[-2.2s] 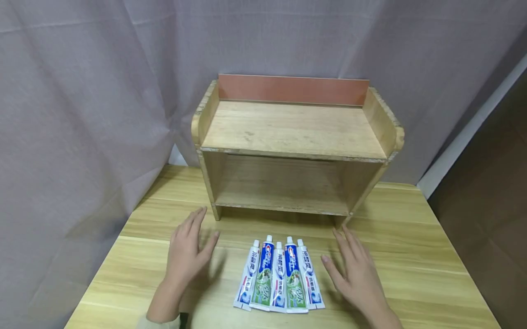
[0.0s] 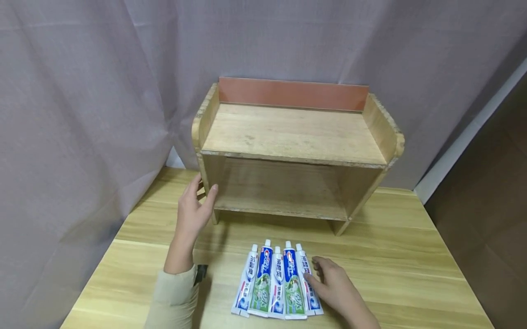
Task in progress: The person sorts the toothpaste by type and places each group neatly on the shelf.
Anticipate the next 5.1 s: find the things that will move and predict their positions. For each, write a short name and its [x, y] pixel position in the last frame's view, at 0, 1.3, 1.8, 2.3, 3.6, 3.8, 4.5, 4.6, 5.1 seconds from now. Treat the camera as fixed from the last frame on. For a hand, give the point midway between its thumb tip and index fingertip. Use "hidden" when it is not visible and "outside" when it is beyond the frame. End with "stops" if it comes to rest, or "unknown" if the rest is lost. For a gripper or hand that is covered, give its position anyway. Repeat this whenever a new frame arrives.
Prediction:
white and blue toothpaste tube: [308, 281] [311, 279] [311, 276] [310, 268] [312, 256] [312, 254] [316, 247] [316, 245] [318, 241]
right hand: [316, 265] [314, 271] [314, 267] [314, 258] [316, 248] [318, 246] [322, 240] [323, 239] [324, 235]

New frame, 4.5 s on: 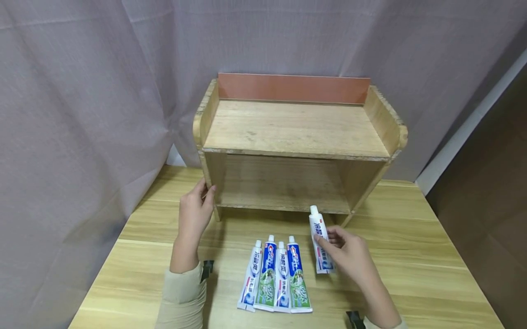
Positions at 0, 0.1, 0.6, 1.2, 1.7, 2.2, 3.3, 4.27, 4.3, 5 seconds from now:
white and blue toothpaste tube: [320, 241] [320, 239] [322, 235] [324, 229] [325, 226] [325, 223] [329, 213] [332, 203] [332, 202] [337, 192]
right hand: [326, 234] [326, 233] [328, 229] [330, 223] [331, 221] [331, 218] [335, 209] [339, 199] [339, 198] [344, 189]

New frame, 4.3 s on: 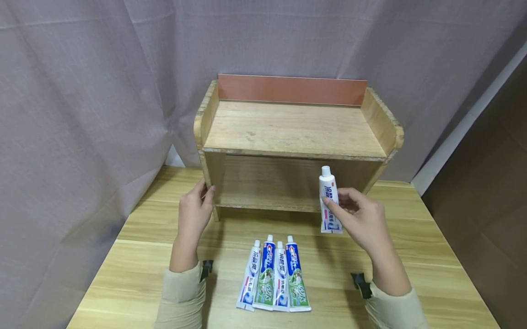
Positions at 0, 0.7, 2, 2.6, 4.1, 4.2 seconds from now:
white and blue toothpaste tube: [330, 201] [335, 192] [340, 167] [340, 158] [341, 142] [341, 141]
right hand: [337, 198] [342, 188] [348, 164] [348, 155] [350, 138] [349, 137]

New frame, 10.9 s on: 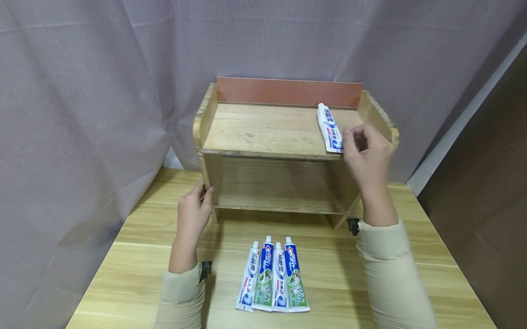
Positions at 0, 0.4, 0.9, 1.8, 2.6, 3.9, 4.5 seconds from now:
right hand: [358, 133] [367, 137] [371, 141] [364, 153] [342, 188] [313, 225] [306, 233]

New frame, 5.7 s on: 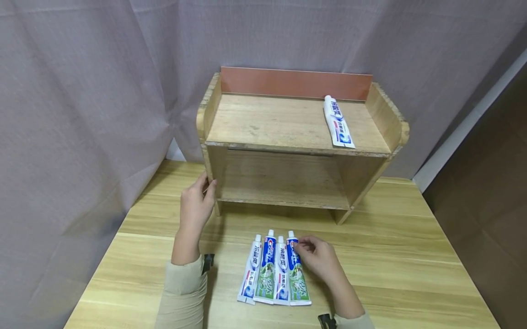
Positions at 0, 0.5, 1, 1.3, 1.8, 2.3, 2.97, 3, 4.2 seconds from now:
right hand: [304, 242] [304, 246] [303, 249] [302, 251] [302, 256] [302, 258] stops

